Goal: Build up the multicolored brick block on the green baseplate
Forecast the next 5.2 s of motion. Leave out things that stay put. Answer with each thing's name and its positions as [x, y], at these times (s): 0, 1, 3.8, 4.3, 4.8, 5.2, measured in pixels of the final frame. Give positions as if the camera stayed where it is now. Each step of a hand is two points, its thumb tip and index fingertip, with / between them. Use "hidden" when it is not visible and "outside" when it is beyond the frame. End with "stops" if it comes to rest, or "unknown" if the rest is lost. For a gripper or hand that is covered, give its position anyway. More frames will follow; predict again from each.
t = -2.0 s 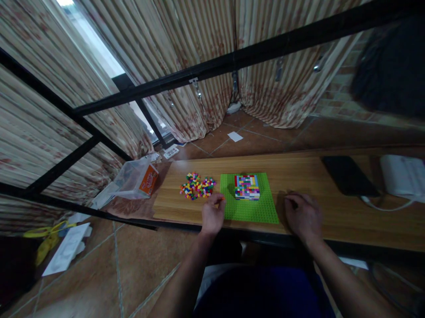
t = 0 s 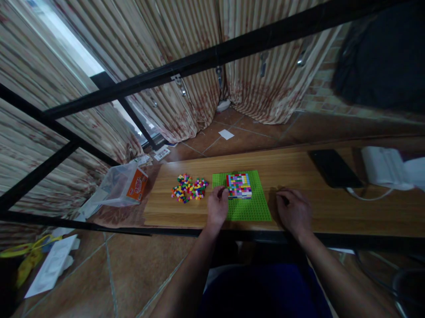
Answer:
left hand: [226, 190]/[227, 188] [248, 192]/[228, 178] unknown
right hand: [278, 196]/[276, 195] [278, 197]/[276, 196] [265, 205]/[268, 185] [266, 202]/[270, 189] stops

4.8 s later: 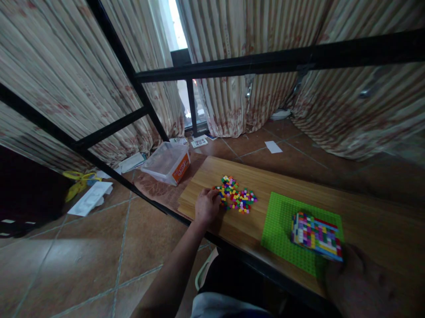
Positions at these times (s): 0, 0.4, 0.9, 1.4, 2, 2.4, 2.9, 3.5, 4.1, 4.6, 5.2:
small blue brick: hidden hidden hidden [228, 195] [265, 248] [271, 260] [291, 257] [307, 213] stops
left hand: [218, 196]/[221, 193] [224, 200]/[222, 192] [222, 198]/[222, 196] [227, 199]/[229, 197] [270, 254]/[265, 248] [273, 258]/[268, 264] [254, 228]/[252, 231] [237, 205]/[238, 202] stops
right hand: [334, 259]/[344, 244] [336, 258]/[344, 245] [335, 258]/[343, 243] [337, 257]/[341, 244] [266, 253]/[264, 250] [269, 263]/[269, 265] [295, 260]/[288, 244] [310, 212]/[306, 210] [307, 214]/[304, 212] [307, 214]/[304, 212] [308, 217]/[305, 214]

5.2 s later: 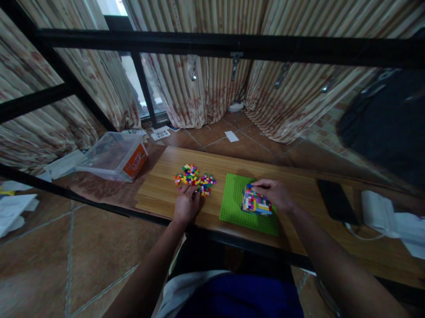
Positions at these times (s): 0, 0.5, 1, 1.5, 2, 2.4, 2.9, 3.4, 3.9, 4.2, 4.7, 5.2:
small orange brick: hidden hidden hidden hidden [207, 183] [225, 198] [253, 190] [248, 188] stops
right hand: [252, 189]/[251, 188] [254, 189]/[252, 184] [225, 196]/[219, 197] [214, 189]/[209, 187] [208, 183]/[205, 185] [227, 201]/[222, 200] [255, 191]/[253, 191] [250, 188]/[248, 190] [251, 190]/[247, 190] stops

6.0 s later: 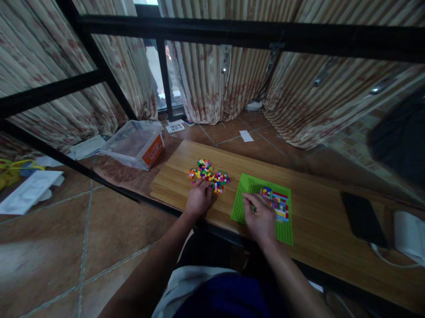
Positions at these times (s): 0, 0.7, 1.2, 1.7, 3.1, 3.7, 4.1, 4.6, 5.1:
small yellow brick: hidden [220, 189] [262, 195] [265, 191] [266, 190] hidden hidden hidden hidden
small toy brick: hidden hidden hidden hidden hidden hidden [216, 192] [219, 196] [273, 192]
right hand: [246, 200]/[240, 197] [222, 191]/[218, 193] [264, 198]/[260, 198] [270, 189]/[267, 192] [270, 193]/[265, 192] [221, 196]/[217, 195] [219, 194]/[215, 196] [221, 198]/[216, 200] [276, 196]/[268, 193]

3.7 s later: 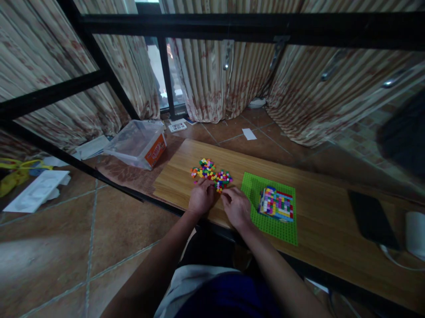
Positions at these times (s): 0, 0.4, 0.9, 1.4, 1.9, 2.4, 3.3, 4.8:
small toy brick: hidden [219, 191] [221, 195] [277, 191] [275, 189] [281, 187] [273, 187] hidden
left hand: [211, 186]/[215, 185] [211, 187]/[216, 185] [211, 186]/[215, 185] [211, 186]/[215, 185] [211, 186]/[214, 185] [212, 186]/[215, 184] [211, 186]/[215, 184] [221, 195]/[224, 190]
right hand: [224, 195]/[219, 194] [222, 194]/[218, 195] [224, 197]/[219, 199] [281, 196]/[272, 193] [277, 191]/[274, 184] [281, 188]/[280, 185] [276, 187]/[271, 189] [226, 194]/[222, 196]

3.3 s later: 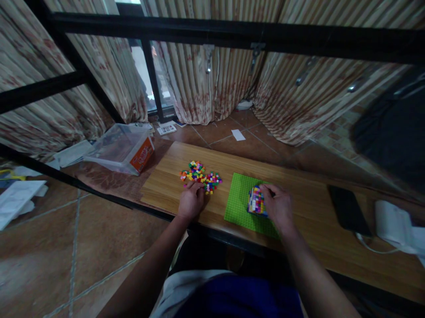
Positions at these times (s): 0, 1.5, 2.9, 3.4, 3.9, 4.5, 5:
small toy brick: hidden [213, 195] [265, 186] [262, 188] [262, 188] hidden hidden
left hand: [201, 189]/[205, 187] [211, 198]/[214, 192] [207, 193]/[207, 194] [207, 193]/[206, 194] [207, 194]/[207, 194] [204, 192]/[208, 189] [207, 195]/[210, 192]
right hand: [263, 186]/[259, 188] [216, 196]/[212, 198] [267, 189]/[261, 189] [263, 189]/[260, 188] [261, 190]/[259, 187] [241, 198]/[235, 193] [212, 193]/[205, 192]

